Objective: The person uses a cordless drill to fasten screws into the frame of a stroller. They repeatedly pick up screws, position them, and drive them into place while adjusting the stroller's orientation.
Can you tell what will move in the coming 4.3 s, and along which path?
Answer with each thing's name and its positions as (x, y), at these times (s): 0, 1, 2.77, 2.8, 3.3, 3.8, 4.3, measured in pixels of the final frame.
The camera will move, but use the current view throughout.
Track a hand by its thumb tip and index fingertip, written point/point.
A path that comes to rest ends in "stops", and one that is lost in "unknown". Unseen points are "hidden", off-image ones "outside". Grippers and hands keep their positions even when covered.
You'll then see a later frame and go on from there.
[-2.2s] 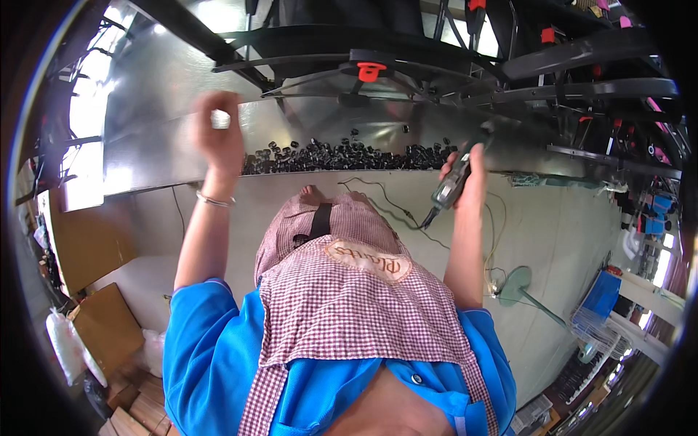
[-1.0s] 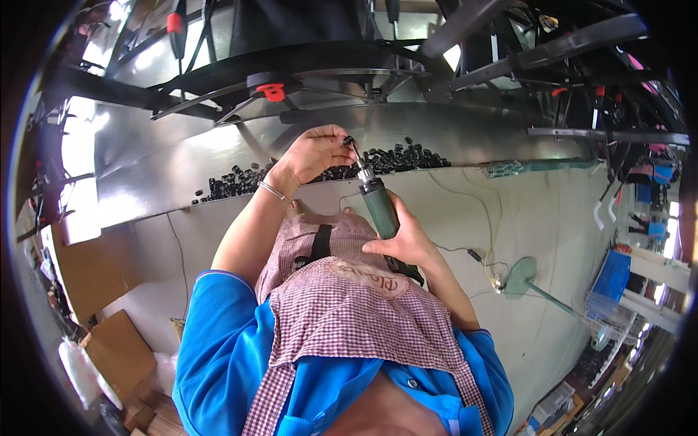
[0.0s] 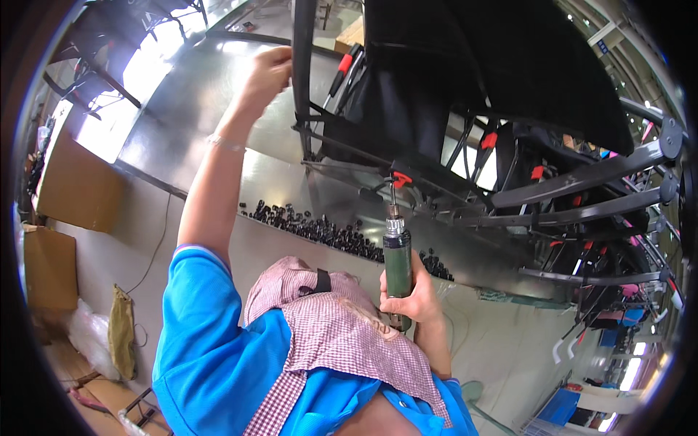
green electric screwdriver: (397, 267) (360, 221) (349, 114) (350, 113) (346, 115) stops
small black screw fastener: (390, 178) (374, 122) (368, 51) (370, 50) (371, 48) hidden hidden
left hand: (303, 57)/(306, 59) (361, 48)/(364, 43) (374, 62)/(379, 52) (373, 62)/(379, 53) (371, 55)/(380, 47) (371, 53)/(376, 47) (371, 50)/(374, 47)
right hand: (378, 309)/(391, 255) (329, 255)/(358, 209) (332, 96)/(345, 111) (332, 95)/(346, 111) (321, 98)/(345, 104) (319, 91)/(344, 99) (317, 85)/(342, 99)

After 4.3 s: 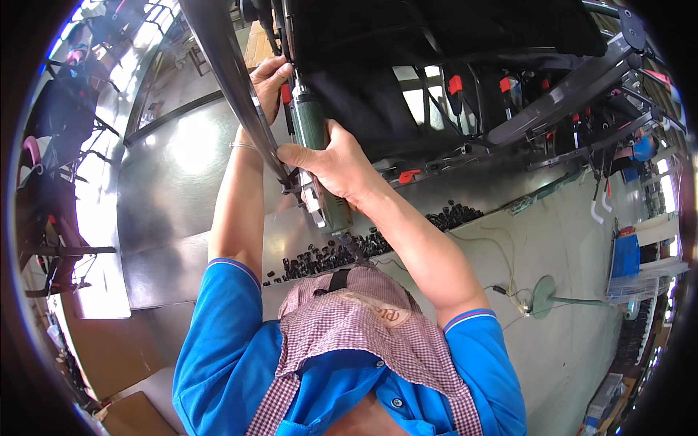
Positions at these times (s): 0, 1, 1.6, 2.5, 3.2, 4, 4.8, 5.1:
green electric screwdriver: (316, 156) (404, 255) (413, 265) (488, 227) (512, 222) (506, 167) (478, 143) (475, 142)
small black screw fastener: hidden hidden (340, 221) (473, 143) (498, 140) (507, 91) hidden hidden
left hand: (289, 66)/(290, 61) (307, 247)/(308, 242) (332, 219)/(338, 218) (481, 129)/(470, 113) (439, 85)/(432, 63) (439, 66)/(417, 54) (425, 62)/(423, 49) (422, 62)/(423, 51)
right hand: (278, 149)/(303, 137) (418, 300)/(386, 239) (417, 304)/(395, 246) (499, 271)/(469, 217) (521, 253)/(491, 209) (510, 169)/(487, 160) (475, 124)/(462, 133) (475, 127)/(457, 129)

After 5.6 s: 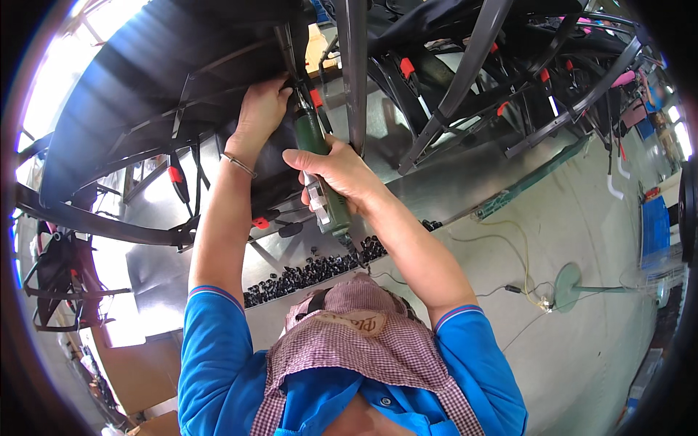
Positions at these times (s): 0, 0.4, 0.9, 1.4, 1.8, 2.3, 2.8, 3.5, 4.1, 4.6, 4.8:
green electric screwdriver: (318, 169) (320, 164) (320, 160) (317, 163) (399, 173) (295, 175) (231, 242) (404, 256) (513, 202) (511, 90) (510, 110)
black stroller: (213, 109) (213, 109) (213, 109) (213, 109) (219, 113) (114, 212) (90, 254) (94, 247) stops
black stroller: (480, 76) (480, 76) (480, 76) (480, 76) (480, 76) (480, 76) (480, 76) (480, 76) (450, 21) (402, 43) (405, 52)
left hand: (286, 89)/(288, 76) (291, 87)/(292, 76) (291, 84)/(290, 73) (293, 104)/(290, 84) (250, 224)/(234, 212) (185, 273)/(177, 272) (130, 310)/(123, 317) (378, 141)/(377, 104) (407, 97)/(398, 96) (309, 187)/(295, 181) (256, 195)/(244, 199)
right hand: (287, 158)/(305, 155) (289, 152)/(310, 156) (287, 146)/(308, 150) (295, 139)/(305, 147) (391, 163)/(406, 146) (276, 166)/(297, 135) (217, 246)/(228, 238) (415, 248)/(396, 234) (517, 192)/(510, 187) (515, 79)/(498, 73) (510, 106)/(497, 92)

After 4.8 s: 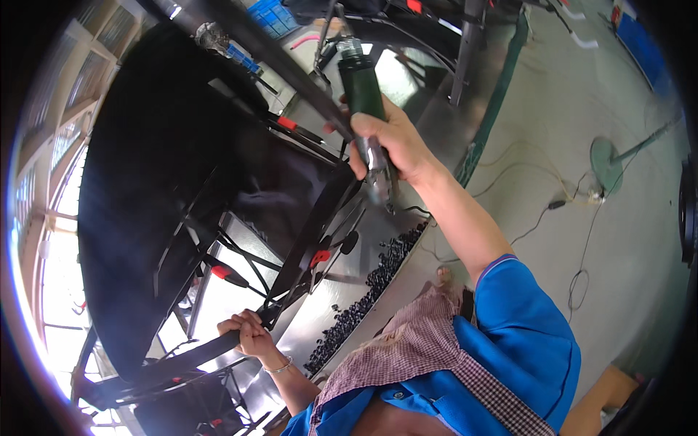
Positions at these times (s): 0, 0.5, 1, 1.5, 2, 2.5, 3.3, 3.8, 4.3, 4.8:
green electric screwdriver: (366, 114) (386, 126) (482, 0) (395, 79) (355, 192) (293, 256) (378, 331) (352, 353) (353, 352) (342, 359)
black stroller: (224, 185) (215, 230) (211, 250) (208, 252) (211, 283) (225, 342) stops
black stroller: (425, 27) (425, 27) outside (373, 4) (281, 146) (230, 242) (248, 251) stops
small black screw fastener: hidden hidden hidden hidden hidden hidden (324, 333) (299, 347) (300, 345) (285, 359)
left hand: (244, 321)/(239, 328) (228, 354)/(227, 355) (225, 365)/(227, 366) (228, 355)/(227, 361) (222, 361)/(218, 360) (204, 379)/(202, 377) (322, 332)/(321, 331) (295, 348)/(297, 348) (294, 347)/(297, 347) (278, 360)/(285, 359)
right hand: (355, 119)/(344, 106) (374, 129)/(374, 102) outside (381, 66)/(365, 68) (327, 166)/(306, 175) (247, 237)/(245, 229) (376, 347)/(369, 317) (363, 378)/(339, 339) (371, 376)/(338, 338) (361, 383)/(330, 347)

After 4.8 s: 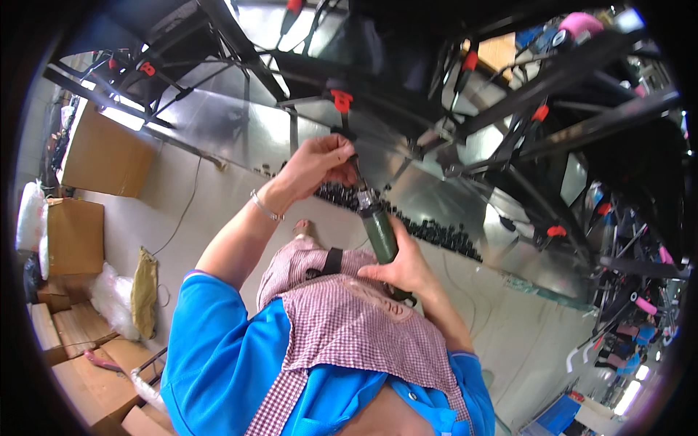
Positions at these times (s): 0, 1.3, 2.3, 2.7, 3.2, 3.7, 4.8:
green electric screwdriver: (381, 237) (283, 83) (283, 45) (284, 43) (282, 43) (290, 43) (389, 236)
small black screw fastener: (352, 158) outside outside outside hidden hidden hidden
left hand: (350, 147)/(350, 157) (324, 2)/(323, 5) outside outside outside outside (354, 184)/(356, 180)
right hand: (359, 273)/(382, 213) (251, 89)/(285, 79) (262, 32)/(288, 44) (263, 28)/(288, 39) (254, 27)/(287, 36) (267, 16)/(294, 31) (365, 253)/(395, 215)

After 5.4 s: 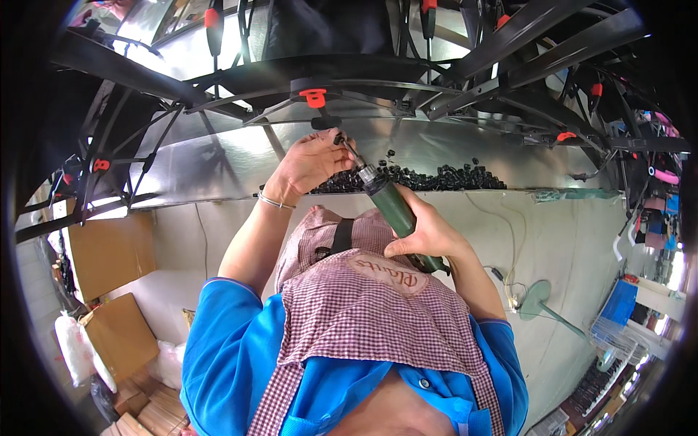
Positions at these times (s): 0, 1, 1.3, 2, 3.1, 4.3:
green electric screwdriver: (397, 214) (388, 206) (411, 198) (437, 213) (432, 73) (398, 59)
small black screw fastener: (339, 138) (337, 117) (379, 91) (432, 103) hidden hidden
left hand: (330, 130)/(340, 137) (330, 101)/(344, 112) (365, 41)/(368, 37) outside outside outside
right hand: (384, 257)/(388, 186) (375, 264)/(378, 179) (384, 252)/(406, 159) (406, 261)/(435, 179) (403, 48)/(415, 59) (366, 33)/(381, 38)

